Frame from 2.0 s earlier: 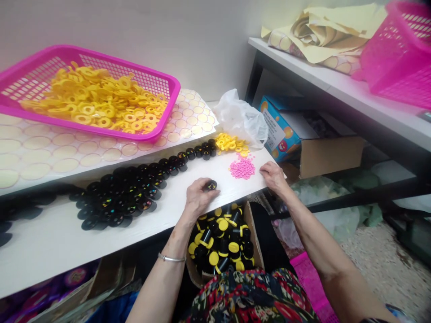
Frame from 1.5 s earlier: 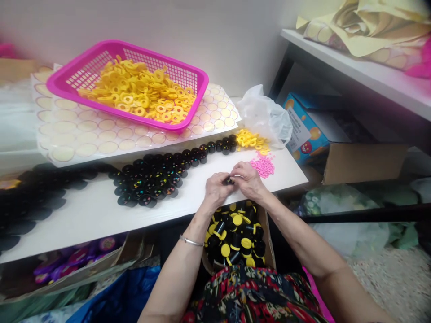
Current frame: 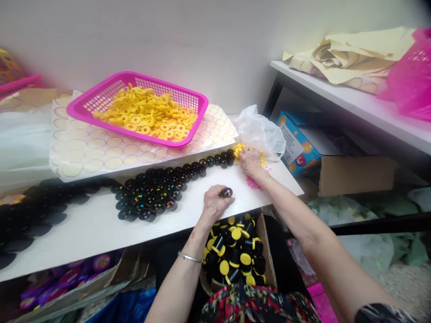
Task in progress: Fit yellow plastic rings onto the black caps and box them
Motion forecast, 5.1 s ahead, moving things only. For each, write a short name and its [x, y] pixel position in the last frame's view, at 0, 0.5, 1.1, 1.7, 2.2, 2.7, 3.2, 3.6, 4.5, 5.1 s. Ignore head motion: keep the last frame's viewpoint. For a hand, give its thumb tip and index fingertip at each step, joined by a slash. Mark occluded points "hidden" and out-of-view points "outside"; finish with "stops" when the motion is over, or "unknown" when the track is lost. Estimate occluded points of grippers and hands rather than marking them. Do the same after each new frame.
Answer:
black plastic cap: [226, 193] [226, 194] [227, 194] [227, 194] [227, 199] [229, 195] [229, 193] [232, 213] [245, 250] [250, 283]
yellow plastic ring: hidden [232, 194] [230, 191] [228, 191] [227, 196] [232, 190] [232, 189] [232, 215] [247, 250] [253, 281]
left hand: [232, 199]/[229, 192] [220, 195]/[219, 191] [222, 188]/[222, 190] unknown
right hand: [242, 158]/[239, 157] [240, 188]/[239, 189] [229, 198]/[228, 191] [226, 196]/[224, 191] [226, 187]/[225, 191] [224, 195]/[225, 192] [225, 193]/[227, 191] [232, 208]/[232, 210] [249, 258]/[236, 240] [249, 296]/[242, 271]

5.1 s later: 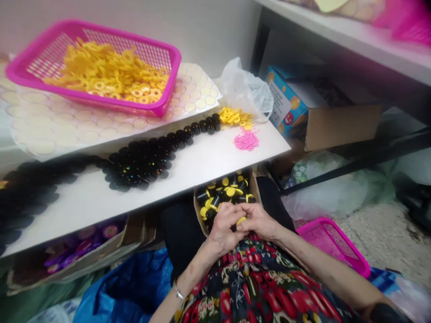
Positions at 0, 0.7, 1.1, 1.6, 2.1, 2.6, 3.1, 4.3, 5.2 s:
left hand: [250, 228]/[251, 218] [192, 141]/[192, 141] [209, 149]/[208, 153] [221, 157]/[216, 149] [221, 158]/[217, 150] [222, 159]/[218, 152] stops
right hand: [238, 230]/[232, 215] [246, 201]/[242, 187] [264, 140]/[259, 142] [259, 130]/[257, 134] [261, 135]/[258, 138] [260, 137]/[257, 139] [261, 136]/[259, 139] [219, 151]/[218, 153] [230, 135]/[232, 139]

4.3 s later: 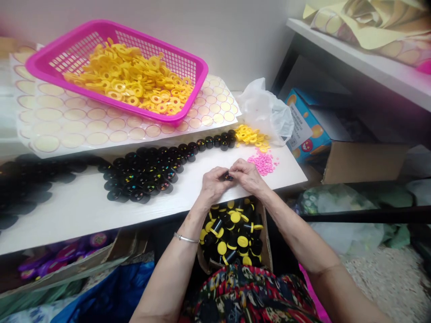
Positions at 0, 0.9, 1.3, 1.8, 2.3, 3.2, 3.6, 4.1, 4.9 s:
yellow plastic ring: hidden hidden hidden [239, 158] [228, 189] [231, 174] [233, 175] [230, 179] [230, 174]
left hand: [235, 181]/[233, 175] [233, 183]/[231, 174] [231, 182]/[230, 174] [232, 184]/[229, 170] [230, 183]/[229, 185] [228, 168]/[231, 173] [230, 169]/[232, 171] [231, 170]/[233, 174] [228, 173]/[230, 171]
right hand: [232, 173]/[231, 176] [247, 157]/[248, 161] [248, 141]/[250, 137] [243, 153]/[245, 157] [228, 194]/[227, 184] [227, 179]/[228, 178] [227, 180]/[225, 176] [231, 170]/[229, 175] [230, 171]/[226, 171]

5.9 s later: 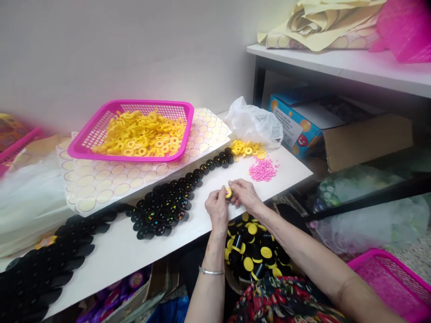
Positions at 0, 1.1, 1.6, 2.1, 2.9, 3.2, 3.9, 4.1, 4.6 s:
black plastic cap: [228, 196] [227, 197] [228, 199] [232, 198] [231, 200] [230, 199] [232, 201] [232, 200] [254, 233]
yellow plastic ring: [228, 193] [227, 195] [229, 195] [233, 195] [232, 197] [230, 196] [232, 198] [233, 196] [254, 232]
left hand: [225, 189]/[227, 193] [235, 200]/[230, 192] [237, 199]/[233, 196] [238, 200]/[233, 195] [238, 201]/[234, 197] [230, 198]/[233, 198] [227, 190]/[231, 198] [238, 200]/[235, 196] [264, 242]/[259, 225]
right hand: [228, 183]/[230, 186] [226, 189]/[231, 192] [227, 192]/[231, 191] [231, 191]/[234, 190] [228, 191]/[233, 193] [229, 191]/[233, 193] [229, 189]/[233, 195] [233, 189]/[235, 198] [259, 224]/[248, 223]

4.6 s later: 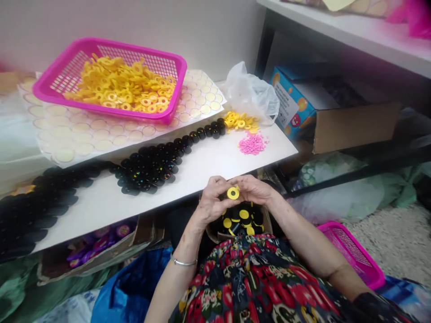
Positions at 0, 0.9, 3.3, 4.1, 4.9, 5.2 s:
black plastic cap: [232, 194] [251, 227] hidden hidden hidden hidden
yellow plastic ring: [233, 193] [253, 226] hidden hidden hidden hidden
black plastic cap: hidden hidden hidden hidden [214, 139] [226, 154]
left hand: [240, 202]/[239, 188] [258, 232]/[257, 225] [160, 293]/[158, 288] [212, 158]/[215, 157] [216, 142]/[215, 140] [227, 158]/[227, 153]
right hand: [238, 185]/[229, 186] [250, 236]/[243, 215] [246, 190]/[248, 181] [268, 169]/[264, 169] [246, 126]/[246, 123] [272, 143]/[268, 144]

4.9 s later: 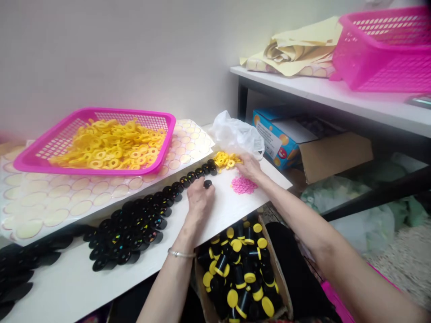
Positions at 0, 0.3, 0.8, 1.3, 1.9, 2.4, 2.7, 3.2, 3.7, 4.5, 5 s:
black plastic cap: [207, 184] [221, 199] [222, 199] [222, 201] [222, 201] [220, 202] stops
yellow plastic ring: hidden hidden hidden hidden hidden hidden hidden hidden hidden [229, 218] [218, 199]
left hand: [209, 186]/[208, 184] [223, 204]/[222, 197] [227, 205]/[224, 196] [227, 206]/[224, 199] [227, 205]/[224, 197] [225, 204]/[225, 201] [225, 205]/[225, 203] [224, 204]/[225, 200] [225, 206]/[223, 198] [228, 221]/[233, 223] [208, 208]/[207, 206]
right hand: [237, 166]/[237, 162] [266, 180]/[263, 181] [260, 179]/[259, 181] [236, 198]/[235, 202] [246, 205]/[245, 205] [224, 198]/[222, 201] [223, 198]/[222, 203] [224, 193]/[223, 197] [249, 167]/[248, 167] [233, 226]/[228, 223] [220, 203]/[220, 201]

